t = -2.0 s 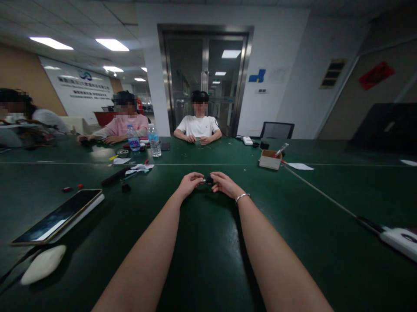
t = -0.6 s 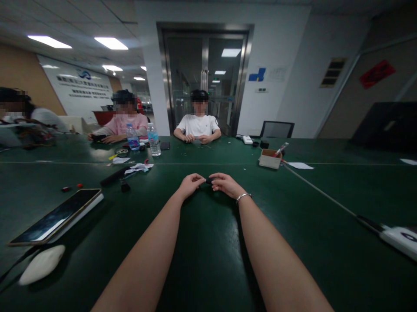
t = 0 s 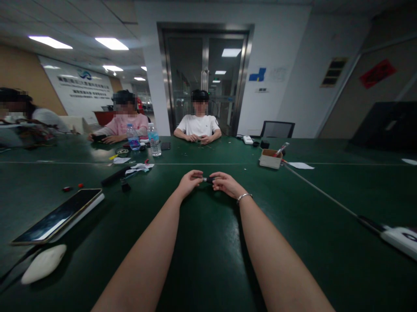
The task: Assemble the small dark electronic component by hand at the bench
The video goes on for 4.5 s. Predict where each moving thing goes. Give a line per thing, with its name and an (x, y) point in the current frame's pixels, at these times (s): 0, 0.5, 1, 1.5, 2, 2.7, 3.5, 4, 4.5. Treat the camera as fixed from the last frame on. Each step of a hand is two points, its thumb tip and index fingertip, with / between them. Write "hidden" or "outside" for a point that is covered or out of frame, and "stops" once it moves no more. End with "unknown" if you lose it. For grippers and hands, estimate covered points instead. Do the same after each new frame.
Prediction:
left hand: (204, 180)/(203, 174) (205, 177)/(204, 178) (205, 176)/(203, 180) (205, 175)/(203, 180) (205, 178)/(204, 176) (206, 177)/(201, 180) (204, 175)/(201, 177) (203, 174)/(202, 174) (208, 179)/(211, 177)
right hand: (213, 183)/(211, 176) (213, 179)/(211, 177) (212, 180)/(211, 176) (212, 183)/(210, 177) (211, 184)/(208, 179) (207, 189)/(205, 182) (202, 189)/(203, 183) (203, 190)/(204, 183) (203, 184)/(205, 182)

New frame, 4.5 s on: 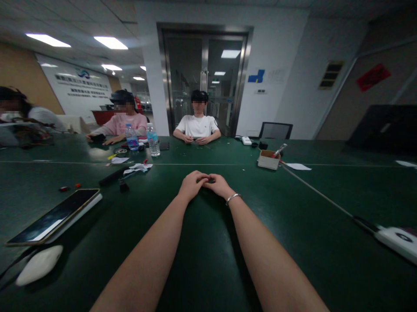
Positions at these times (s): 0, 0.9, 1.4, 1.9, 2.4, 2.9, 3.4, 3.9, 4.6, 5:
small black electronic component: (210, 180) (297, 189) (301, 192) stops
small black electronic component: (124, 187) (125, 181) (167, 184) (200, 179) stops
left hand: (207, 179)/(210, 178) (132, 178)/(127, 176) (168, 179)/(171, 173) (203, 179)/(205, 174) (201, 177)/(201, 172) (200, 179)/(201, 177) (200, 175)/(199, 186) (198, 174)/(198, 186) (198, 175)/(200, 175) (198, 176)/(198, 179)
right hand: (202, 184)/(204, 182) (296, 185)/(299, 182) (297, 188)/(301, 187) unknown

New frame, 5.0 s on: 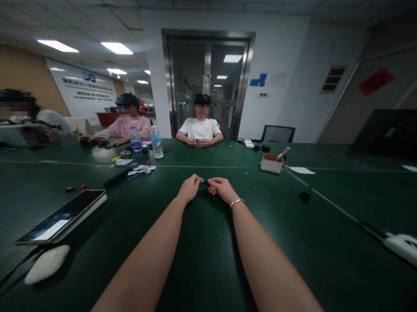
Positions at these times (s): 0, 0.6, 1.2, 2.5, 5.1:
left hand: (201, 178)/(201, 182) (198, 176)/(200, 187) (198, 175)/(200, 185) (200, 177)/(203, 177) (218, 174)/(219, 165)

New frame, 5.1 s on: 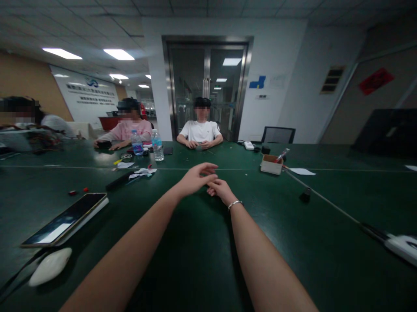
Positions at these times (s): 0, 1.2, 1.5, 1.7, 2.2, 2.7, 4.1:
left hand: (217, 176)/(219, 167) (205, 185)/(202, 181) (202, 182)/(204, 182) (202, 184)/(203, 181) (204, 187)/(202, 183) (204, 182)/(205, 180) (204, 182)/(203, 179)

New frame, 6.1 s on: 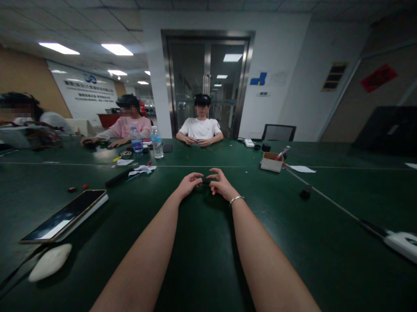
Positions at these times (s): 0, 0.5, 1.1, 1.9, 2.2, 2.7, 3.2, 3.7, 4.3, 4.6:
right hand: (206, 182)/(210, 172) (207, 178)/(210, 174) (208, 175)/(206, 177) (209, 179)/(210, 170) (207, 183)/(206, 175) (207, 182)/(206, 180) stops

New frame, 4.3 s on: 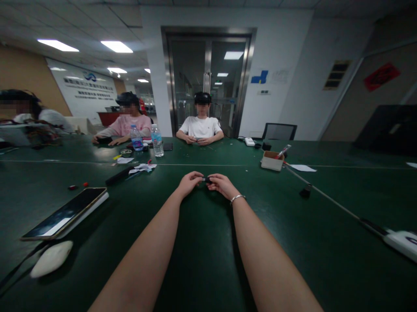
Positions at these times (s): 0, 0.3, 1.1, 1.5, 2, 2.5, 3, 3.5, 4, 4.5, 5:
left hand: (202, 178)/(203, 177) (203, 176)/(204, 177) (203, 177)/(202, 177) (204, 180)/(203, 178) (204, 179)/(203, 177) (204, 180)/(203, 178) (204, 179)/(203, 180) (203, 178)/(202, 181) (202, 175)/(201, 184) (201, 174)/(198, 186) (200, 173)/(196, 186)

